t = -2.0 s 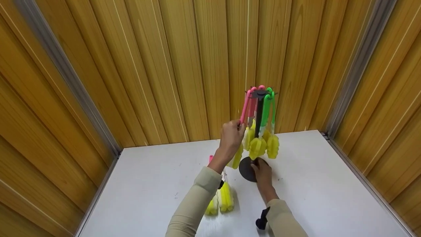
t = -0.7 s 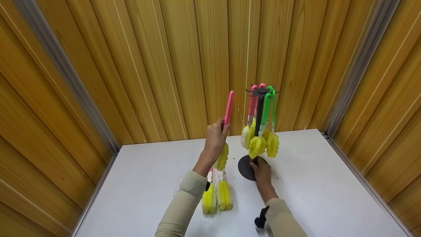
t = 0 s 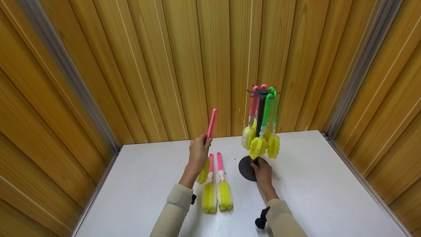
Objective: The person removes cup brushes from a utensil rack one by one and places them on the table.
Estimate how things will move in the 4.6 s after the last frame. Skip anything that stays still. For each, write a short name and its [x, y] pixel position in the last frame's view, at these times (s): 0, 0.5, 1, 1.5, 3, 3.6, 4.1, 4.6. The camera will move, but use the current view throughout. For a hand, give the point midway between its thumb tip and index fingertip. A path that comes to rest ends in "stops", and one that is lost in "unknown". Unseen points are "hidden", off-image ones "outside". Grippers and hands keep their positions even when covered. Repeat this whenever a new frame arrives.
pink-handled yellow sponge brush: [208, 146] [205, 153] [198, 160] [193, 168] [197, 180] [197, 182] [192, 181] [196, 180]
left hand: [215, 141] [211, 146] [204, 152] [197, 159] [202, 171] [201, 173] [195, 170] [200, 170]

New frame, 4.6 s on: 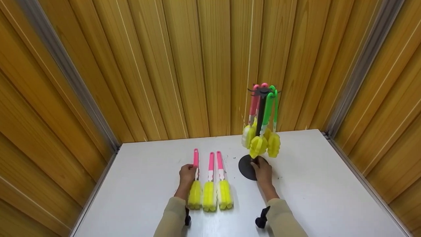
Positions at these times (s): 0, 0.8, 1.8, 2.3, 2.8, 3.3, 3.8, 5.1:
left hand: [199, 169] [204, 169] [203, 169] [205, 158] [231, 131] [252, 117] [259, 115] [255, 117]

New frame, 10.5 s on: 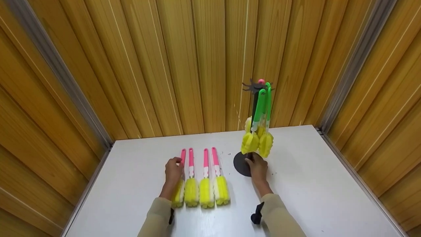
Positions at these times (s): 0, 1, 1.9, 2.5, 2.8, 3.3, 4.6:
left hand: [186, 163] [225, 156] [252, 158] stops
right hand: [251, 158] [254, 160] [271, 167] [278, 157] [272, 152] [268, 139] [262, 124]

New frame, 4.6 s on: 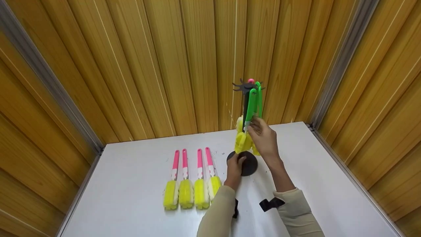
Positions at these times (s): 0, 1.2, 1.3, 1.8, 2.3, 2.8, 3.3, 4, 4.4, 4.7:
green-handled yellow sponge brush: [248, 121] [249, 123] [249, 123] [250, 124] [249, 124] [250, 126] [257, 132] [270, 143] [277, 148] [276, 152]
right hand: [254, 123] [253, 122] [253, 121] [253, 122] [253, 123] [253, 124] [259, 131] [272, 140] [279, 144] [278, 147]

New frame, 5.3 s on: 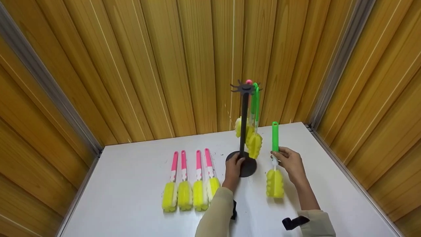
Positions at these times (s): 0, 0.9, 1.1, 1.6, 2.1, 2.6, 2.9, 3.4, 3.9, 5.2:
green-handled yellow sponge brush: [275, 159] [268, 165] [267, 165] [266, 169] stops
right hand: [277, 151] [270, 158] [269, 158] [268, 163] [269, 163] [269, 163] [269, 163] [270, 164] [270, 151] [263, 119]

